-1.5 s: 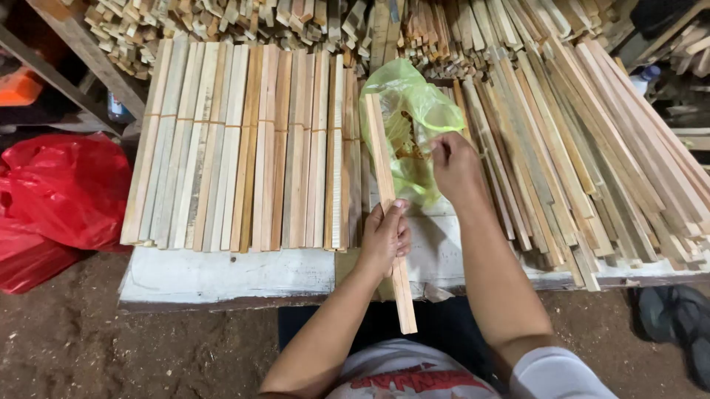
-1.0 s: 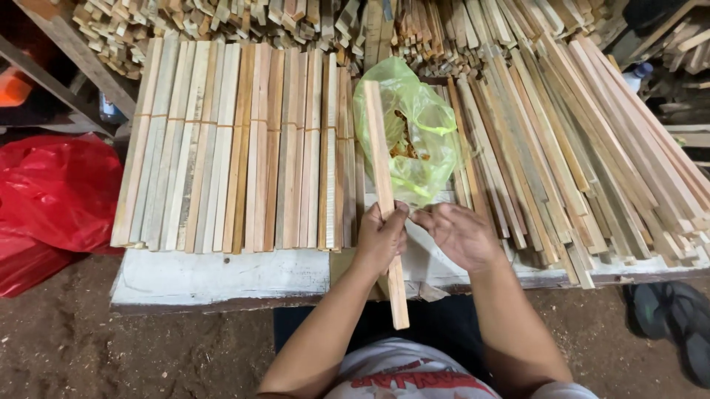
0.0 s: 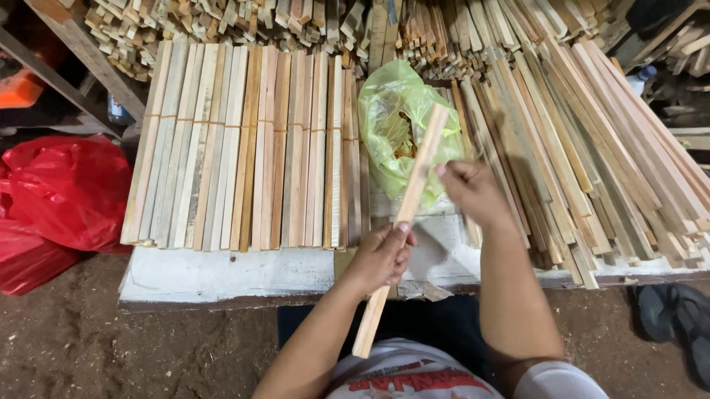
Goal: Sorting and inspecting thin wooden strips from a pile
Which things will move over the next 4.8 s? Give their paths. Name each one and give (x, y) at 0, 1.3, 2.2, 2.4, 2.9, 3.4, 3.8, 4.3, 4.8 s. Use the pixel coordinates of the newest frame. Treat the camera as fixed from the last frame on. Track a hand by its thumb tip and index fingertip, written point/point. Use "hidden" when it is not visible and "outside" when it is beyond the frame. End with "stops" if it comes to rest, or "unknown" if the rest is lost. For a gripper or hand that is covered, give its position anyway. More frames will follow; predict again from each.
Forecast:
pinkish wooden strip bundle: (402, 231) (414, 239) (403, 228) (399, 229) (420, 199) (397, 196) (323, 176) (250, 153) (260, 148)
left hand: (402, 223)/(413, 242) (417, 239)/(426, 259) (407, 223)/(416, 244) (404, 226)/(409, 250) (406, 256)/(418, 270) (392, 252)/(405, 265) (332, 244)/(354, 251) (274, 249)/(290, 256) (278, 249)/(290, 254)
right hand: (441, 171)/(446, 192) (447, 109)/(444, 107) (413, 171)/(397, 184) (406, 193)/(392, 206) (433, 157)/(419, 167) (414, 175)/(393, 173) (334, 158)/(338, 151) (280, 130)/(284, 121) (273, 136)/(268, 120)

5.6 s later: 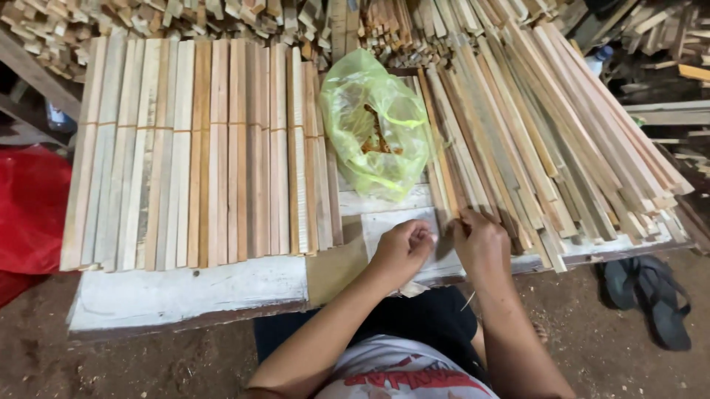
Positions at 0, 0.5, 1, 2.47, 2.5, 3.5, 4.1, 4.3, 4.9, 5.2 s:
tan wooden strip bundle: (437, 155) (431, 178) (431, 180) (438, 163) (433, 162) (364, 202) (357, 202) (366, 193) (373, 218) (382, 252)
left hand: (431, 242)/(431, 232) (432, 230)/(431, 224) (431, 233)/(428, 227) (439, 202)/(447, 196) (435, 196)/(445, 190) (362, 183)/(377, 195) (373, 187)/(373, 191) (387, 192)/(384, 196) (374, 212)/(387, 229) (384, 243)/(394, 264)
right hand: (454, 223)/(462, 211) (441, 248)/(440, 241) (449, 241)/(451, 233) (423, 294)/(420, 278) (420, 297)/(416, 279) (415, 176)/(414, 170) (398, 152)/(398, 151) (393, 192)/(393, 189) (424, 153)/(435, 123) (427, 132)/(427, 128)

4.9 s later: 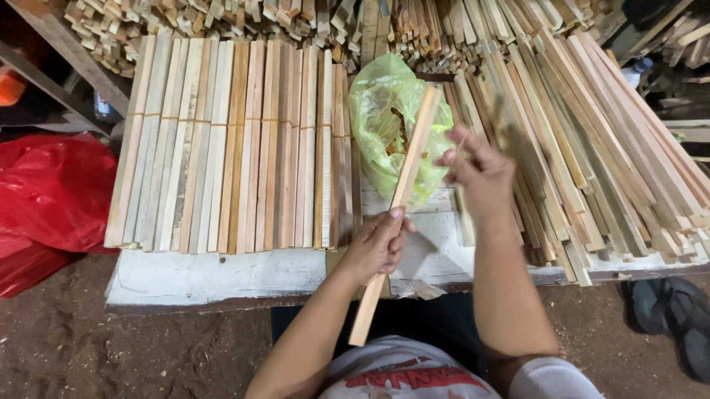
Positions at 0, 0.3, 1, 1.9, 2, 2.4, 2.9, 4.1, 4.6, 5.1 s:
tan wooden strip bundle: (395, 216) (402, 250) (400, 216) (404, 233) (406, 234) (401, 213) (406, 201) (370, 172) (288, 149) (287, 144)
left hand: (397, 210)/(408, 228) (405, 242)/(413, 263) (398, 218)/(414, 234) (404, 235)/(414, 252) (407, 234)/(418, 253) (395, 225)/(407, 249) (392, 247)/(405, 258) (363, 254)/(379, 264) (285, 240)/(305, 254) (287, 244)/(307, 251)
right hand: (450, 156)/(463, 127) (454, 135)/(455, 131) (461, 152)/(469, 127) (448, 147)/(417, 145) (456, 136)/(439, 134) (406, 189)/(397, 186) (410, 177)/(398, 180) (374, 165)/(378, 157) (295, 132)/(303, 122) (292, 135)/(296, 122)

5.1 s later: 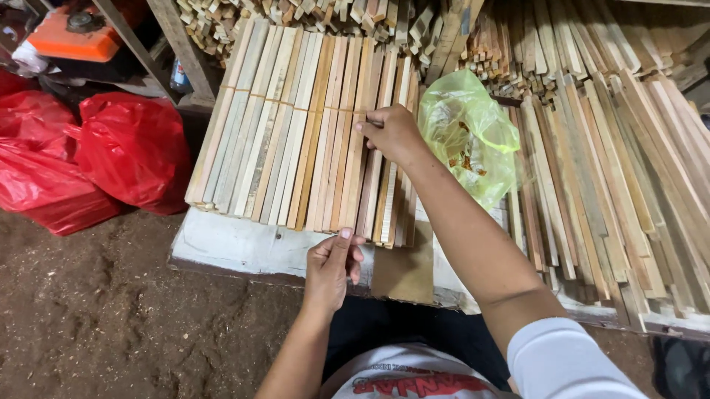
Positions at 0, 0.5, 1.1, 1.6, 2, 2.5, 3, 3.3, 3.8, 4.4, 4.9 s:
pale cream wooden strip bundle: hidden (517, 210) (524, 190) (518, 212) (526, 212) (532, 217) (539, 183) (491, 177) (471, 176) (440, 174) (434, 193)
left hand: (345, 230)/(362, 241) (362, 245)/(366, 246) (477, 264)/(482, 256) (509, 252)/(502, 240) (518, 256)/(514, 249) (520, 270)/(515, 261) (531, 211)/(538, 205) (491, 175)/(497, 166) (471, 182)/(482, 182) (428, 163)/(450, 176) (431, 204)/(447, 214)
right hand: (362, 128)/(367, 117) (359, 131)/(361, 111) (513, 239)/(527, 237) (550, 270)/(566, 265) (552, 268)/(562, 262) (519, 295)/(513, 290) (481, 316)/(478, 300) (470, 322)/(493, 277) (459, 320)/(485, 265) (478, 258)/(469, 242) (479, 166)/(480, 161)

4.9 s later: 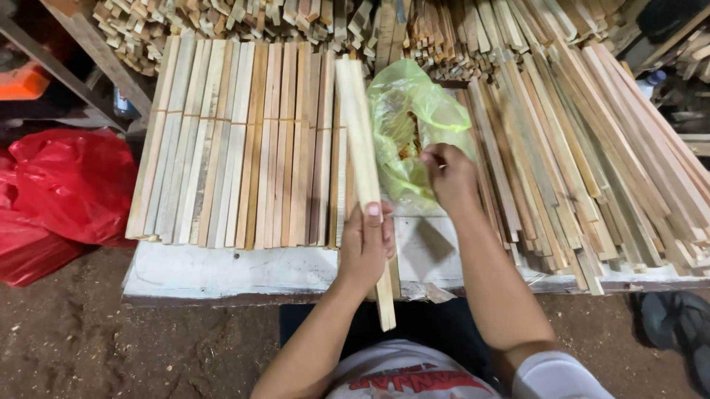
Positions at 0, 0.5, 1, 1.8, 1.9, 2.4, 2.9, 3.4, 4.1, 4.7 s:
pale cream wooden strip bundle: (368, 195) (395, 208) (399, 231) (398, 261) (391, 260) (403, 236) (410, 244) (412, 247) (427, 219) (395, 206)
left hand: (372, 206)/(392, 212) (411, 218)/(413, 220) (412, 226)/(414, 241) (401, 251)/(407, 274) (396, 247)/(403, 261) (409, 227)/(421, 234) (417, 239)/(426, 251) (417, 236)/(427, 251) (402, 272)/(412, 285) (390, 261)/(404, 270)
right hand: (427, 157)/(427, 152) (434, 205)/(425, 222) (453, 192)/(455, 168) (444, 172)/(444, 178) (436, 181)/(436, 184) (455, 164)/(461, 142) (447, 126)/(440, 124) (445, 151)/(421, 158) (454, 164)/(443, 175) (395, 182)/(382, 194)

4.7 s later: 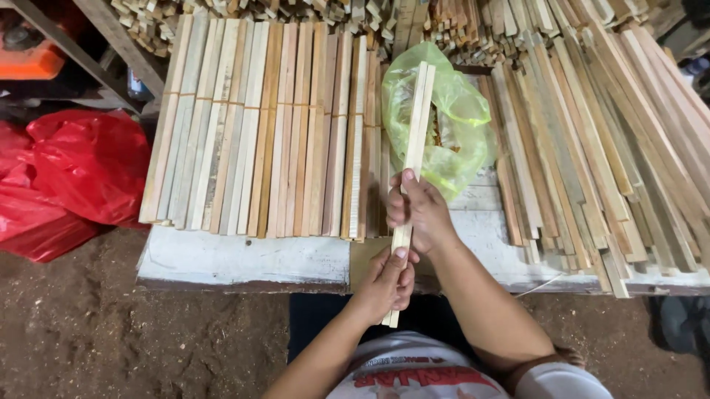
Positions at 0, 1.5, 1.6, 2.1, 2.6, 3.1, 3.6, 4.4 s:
pale cream wooden strip bundle: (408, 194) (337, 125) (333, 126) stops
left hand: (402, 249)/(416, 259) (342, 202)/(325, 167) (342, 199)/(321, 167) (354, 208)/(322, 174) (474, 231)/(473, 208) (464, 221)/(466, 210) (462, 223)/(463, 202) (461, 226)/(463, 211)
right hand: (409, 168)/(395, 181) (321, 128)/(323, 103) (321, 130)/(322, 104) (358, 163)/(362, 137) (503, 233)/(520, 218) (507, 220)/(517, 213) (506, 224)/(516, 216) (505, 231)/(514, 228)

